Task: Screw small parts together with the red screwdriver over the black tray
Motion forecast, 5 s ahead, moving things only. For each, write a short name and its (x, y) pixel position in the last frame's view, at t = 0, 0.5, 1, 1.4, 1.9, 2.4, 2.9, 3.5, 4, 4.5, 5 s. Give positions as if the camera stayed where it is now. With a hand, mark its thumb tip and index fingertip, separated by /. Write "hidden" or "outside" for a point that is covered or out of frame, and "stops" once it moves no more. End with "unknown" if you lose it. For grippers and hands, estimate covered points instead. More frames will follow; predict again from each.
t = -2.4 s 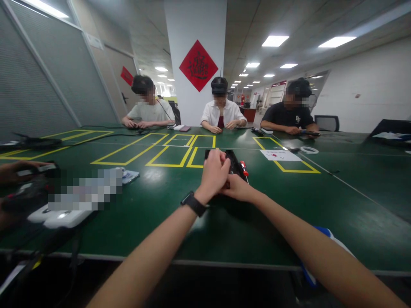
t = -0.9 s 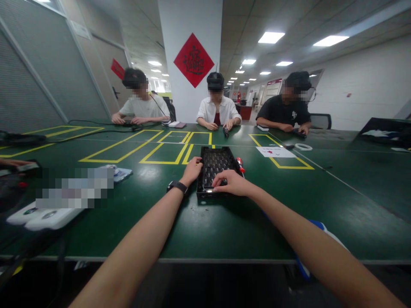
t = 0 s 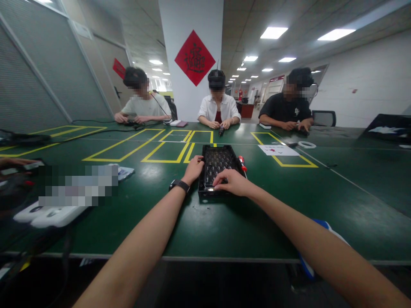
right hand: (215, 189)/(214, 187) (215, 190)/(216, 188) (214, 188)/(217, 188) (214, 188)/(217, 188) (214, 189)/(217, 188) (214, 187)/(217, 186) (214, 188)/(217, 187) (214, 188)/(216, 188) (214, 189)/(216, 188) (214, 187)/(216, 187) (243, 164)/(238, 164)

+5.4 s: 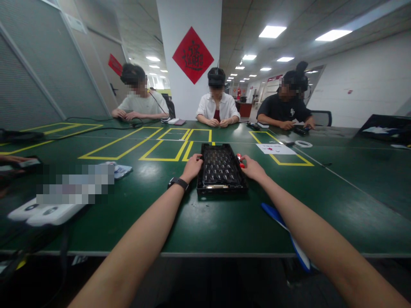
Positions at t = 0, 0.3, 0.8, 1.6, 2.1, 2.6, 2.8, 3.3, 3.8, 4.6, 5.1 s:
red and black screwdriver: (241, 160) (243, 161) (275, 144) (245, 156) (246, 156) (248, 155) stops
left hand: (201, 161)/(202, 156) (201, 161)/(202, 156) (201, 160)/(202, 156) (201, 160)/(202, 156) (201, 161)/(202, 156) (209, 163)/(211, 158) (217, 169)/(218, 162) (217, 168)/(216, 165) (216, 167)/(217, 166) (217, 171)/(219, 165) (217, 171)/(218, 165)
right hand: (240, 167)/(241, 162) (245, 169)/(245, 161) (261, 143)/(256, 150) (233, 160)/(231, 166) (234, 158)/(232, 164) (237, 153)/(235, 160) (237, 153)/(235, 160) (239, 153)/(237, 159) stops

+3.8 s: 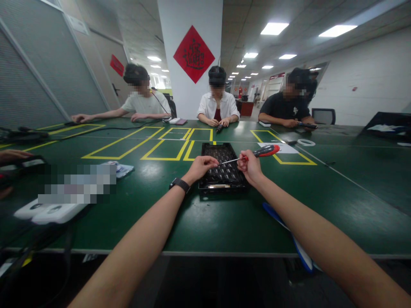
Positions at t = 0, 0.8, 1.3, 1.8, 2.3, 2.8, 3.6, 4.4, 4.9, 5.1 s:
red and black screwdriver: (254, 154) (251, 154) (252, 154) (250, 154) (237, 152) (241, 151) (234, 155) (233, 156) (231, 152) (223, 146)
left hand: (217, 166)/(218, 165) (218, 170)/(220, 164) (219, 170)/(220, 164) (218, 171)/(220, 165) (217, 173)/(220, 167) (207, 166)/(208, 155) (204, 158)/(212, 171) (208, 159)/(217, 171) (216, 167)/(213, 173) (216, 170)/(214, 172)
right hand: (243, 152)/(243, 158) (240, 153)/(240, 159) (240, 153)/(241, 160) (239, 154)/(239, 161) (227, 156)/(229, 166) (230, 155)/(228, 166) (226, 156)/(224, 165) (224, 157)/(223, 165) (222, 153)/(220, 161) (216, 151)/(215, 158)

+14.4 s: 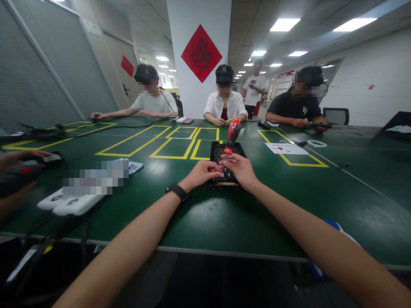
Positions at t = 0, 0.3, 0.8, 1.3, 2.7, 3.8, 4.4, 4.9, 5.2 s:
red and black screwdriver: (229, 149) (230, 150) (228, 149) (229, 150) (250, 147) (241, 153) (249, 152) stops
left hand: (224, 176)/(222, 174) (223, 176)/(222, 175) (224, 177)/(220, 174) (223, 175)/(222, 175) (223, 158)/(223, 157) (219, 160)/(215, 161) (221, 163)/(219, 161) stops
right hand: (225, 162)/(222, 157) (225, 161)/(223, 158) (225, 161)/(223, 158) (224, 162)/(221, 156) (244, 147)/(240, 149) (241, 152)/(239, 151) (250, 149)/(249, 154) stops

